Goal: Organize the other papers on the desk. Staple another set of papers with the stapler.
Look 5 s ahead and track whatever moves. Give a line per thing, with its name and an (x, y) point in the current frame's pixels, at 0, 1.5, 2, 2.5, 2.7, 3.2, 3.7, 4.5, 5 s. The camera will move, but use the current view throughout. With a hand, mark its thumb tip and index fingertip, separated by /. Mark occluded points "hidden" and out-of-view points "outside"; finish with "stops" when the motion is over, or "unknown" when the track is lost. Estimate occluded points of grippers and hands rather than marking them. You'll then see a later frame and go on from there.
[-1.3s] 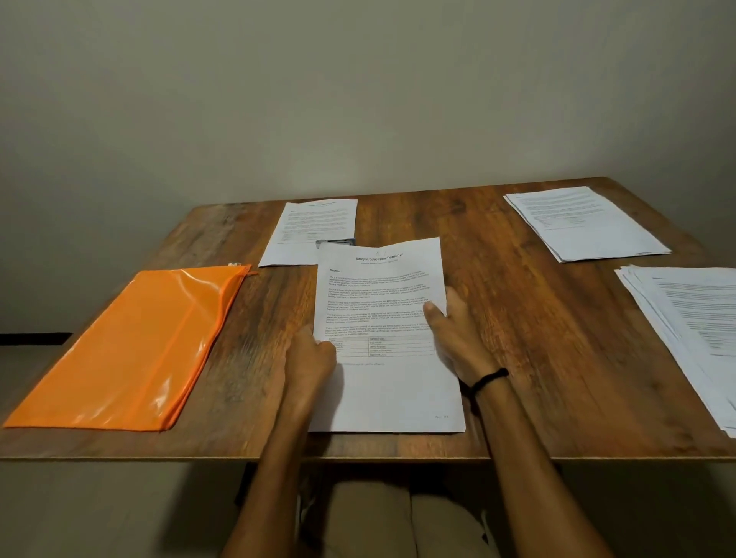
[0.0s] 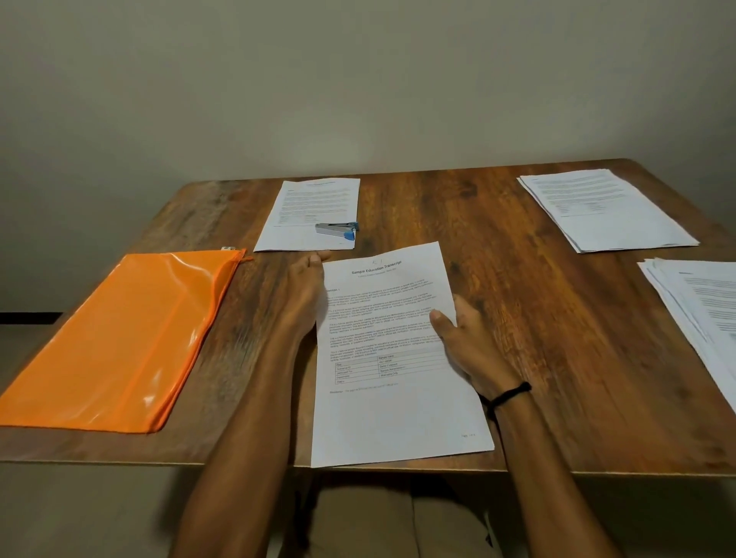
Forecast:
small blue and silver stapler: (338, 230) (338, 230) (338, 230) (338, 230) (338, 230) (333, 228) (332, 214) (345, 227) (325, 245)
left hand: (313, 254)/(325, 262) (324, 266)/(341, 276) (311, 262)/(325, 283) (328, 265)/(333, 280) (334, 277)/(334, 275) (331, 275)/(335, 270) stops
right hand: (431, 311)/(425, 301) (426, 305)/(418, 295) (422, 311)/(417, 299) (424, 309)/(419, 298) (424, 310)/(422, 302) (349, 230)/(353, 224) (341, 220)/(344, 225) (337, 234)/(343, 228) (319, 263)/(321, 254)

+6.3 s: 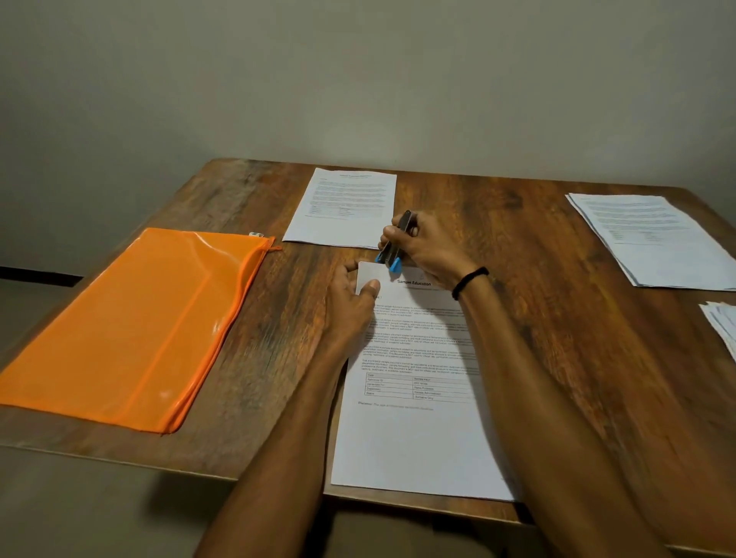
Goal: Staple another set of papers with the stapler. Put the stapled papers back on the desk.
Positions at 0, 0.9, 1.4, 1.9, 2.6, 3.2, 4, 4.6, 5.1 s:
set of printed papers with title page: (419, 373) (418, 374) (417, 375) (418, 376) (423, 384) (429, 377) (425, 306) (460, 213) (459, 218)
small blue and silver stapler: (397, 240) (396, 245) (386, 257) (384, 267) (428, 263) (467, 259) (484, 320) (497, 362) (497, 362)
left hand: (377, 283)/(366, 267) (377, 282)/(365, 267) (377, 281)/(367, 267) (376, 283)/(363, 268) (385, 280)/(383, 288) (384, 287)/(380, 279) (379, 231)/(376, 225) (419, 222)/(407, 197) (433, 234)/(418, 217)
right hand: (387, 229)/(390, 225) (390, 195)/(404, 229) (379, 209)/(395, 242) (384, 213)/(387, 245) (398, 216)/(382, 242) (485, 201)/(463, 242) (518, 271)/(504, 322) (510, 223)/(505, 226) (493, 241)/(522, 243)

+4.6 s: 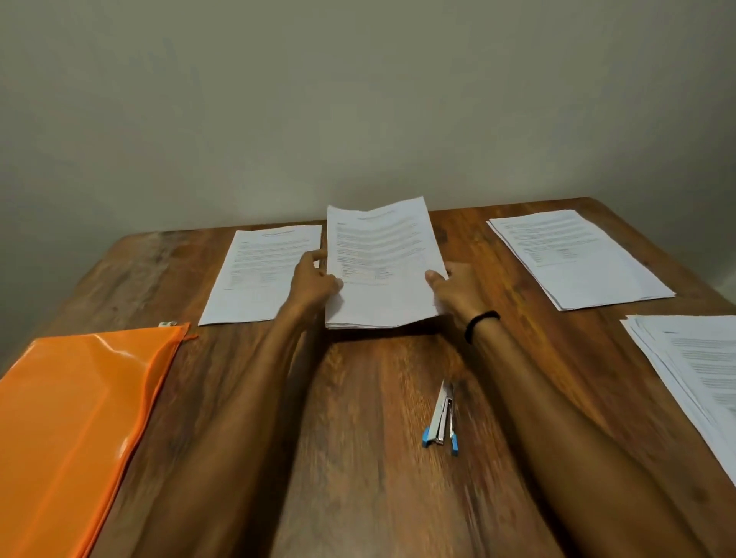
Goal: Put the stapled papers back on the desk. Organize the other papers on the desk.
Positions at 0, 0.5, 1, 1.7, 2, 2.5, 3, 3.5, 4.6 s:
small blue and silver stapler: (442, 419) (442, 419) (422, 403) (398, 286) stops
stack of printed papers: (573, 258) (573, 258) (573, 258) (573, 258) (574, 252) (581, 251) (497, 360) (398, 420) (398, 432)
large loose pile of printed papers: (698, 370) (698, 370) (698, 370) (698, 370) (698, 370) (698, 370) (698, 370) (698, 370) outside
left hand: (341, 282)/(325, 257) (359, 289)/(341, 274) (370, 307)/(352, 297) (367, 307)/(349, 297) (368, 309)/(342, 296) (366, 308)/(347, 306) (383, 305)/(374, 315) (345, 377)/(331, 342) (350, 383)/(337, 349)
right hand: (429, 271)/(425, 274) (419, 288)/(448, 283) (419, 360)/(444, 329) (399, 262)/(409, 264) (529, 276)/(556, 261) (562, 277)/(570, 266) (443, 370)/(445, 361) (319, 527)/(368, 476) (608, 359)/(648, 362)

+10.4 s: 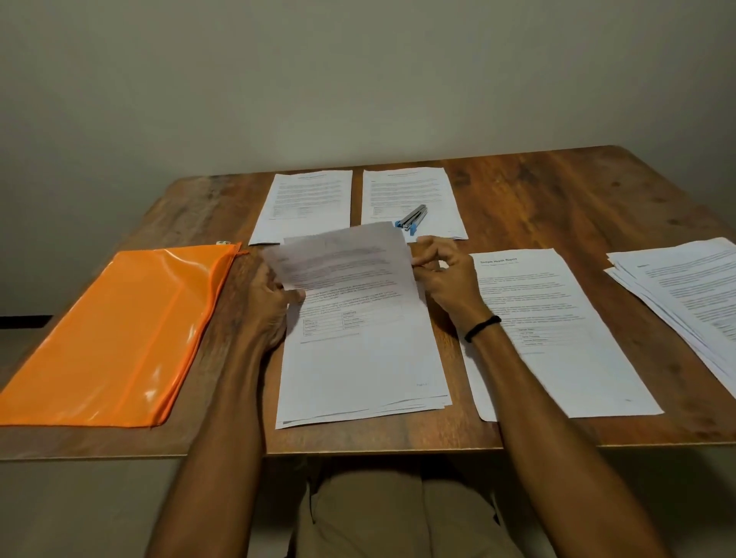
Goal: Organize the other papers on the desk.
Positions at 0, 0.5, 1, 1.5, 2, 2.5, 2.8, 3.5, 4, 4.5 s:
stack of printed papers: (357, 328) (356, 338) (359, 338) (356, 339) (360, 344) (359, 337) (361, 336) (381, 348) stops
printed sheet with title: (550, 328) (550, 328) (550, 328) (550, 328) hidden hidden hidden (552, 340) (565, 288) (630, 234)
printed sheet of paper: hidden hidden (355, 264) (449, 259) (529, 326) (524, 330) (524, 331) (461, 306) (416, 317) (469, 331)
left hand: (306, 296)/(298, 264) (291, 296)/(294, 291) (292, 294)/(294, 291) (286, 283)/(291, 281) (280, 281)/(286, 274) (295, 300)/(296, 273) (301, 294)/(269, 248) (413, 277)/(392, 250) (369, 280)/(355, 255) (427, 284)/(411, 257)
right hand: (405, 272)/(412, 267) (412, 254)/(418, 265) (409, 268)/(420, 268) (520, 209)/(527, 210) (573, 262)/(586, 267) (564, 264)/(583, 267) (567, 262)/(579, 273) (551, 265)/(562, 283) (609, 246)/(615, 249) (679, 211)/(657, 222)

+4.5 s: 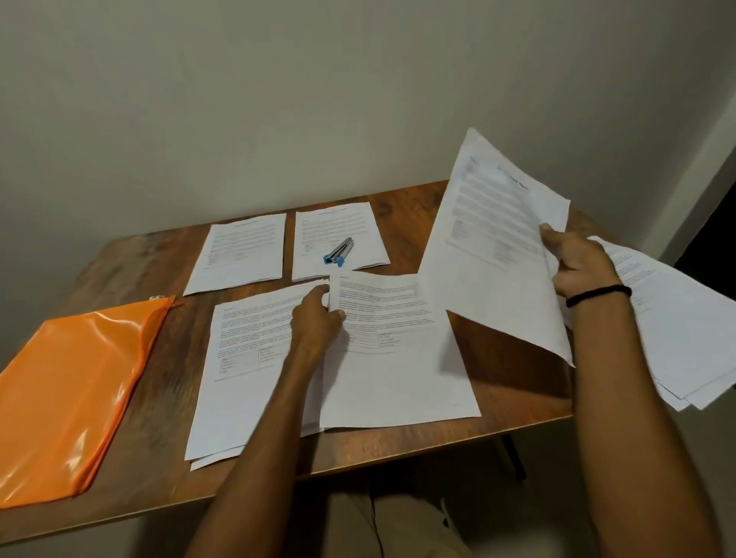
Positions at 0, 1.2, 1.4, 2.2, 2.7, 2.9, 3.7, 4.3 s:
stack of printed papers: (255, 366) (255, 366) (255, 366) (201, 379) (210, 379) (204, 380) (177, 387) (196, 384)
printed sheet with title: (504, 244) (433, 337) stops
left hand: (348, 310)/(332, 287) (390, 312)/(387, 296) (381, 312)/(377, 311) (263, 309)/(268, 329) (223, 328)/(235, 338) (218, 324)/(239, 331) (227, 314)/(247, 336) (216, 328)/(230, 346)
right hand: (534, 221)/(532, 230) (421, 308)/(440, 286) (420, 309)/(436, 289) (280, 328)/(285, 319) (292, 333)/(308, 324) (298, 330)/(317, 315) (224, 356)/(232, 352) (307, 328)/(314, 318)

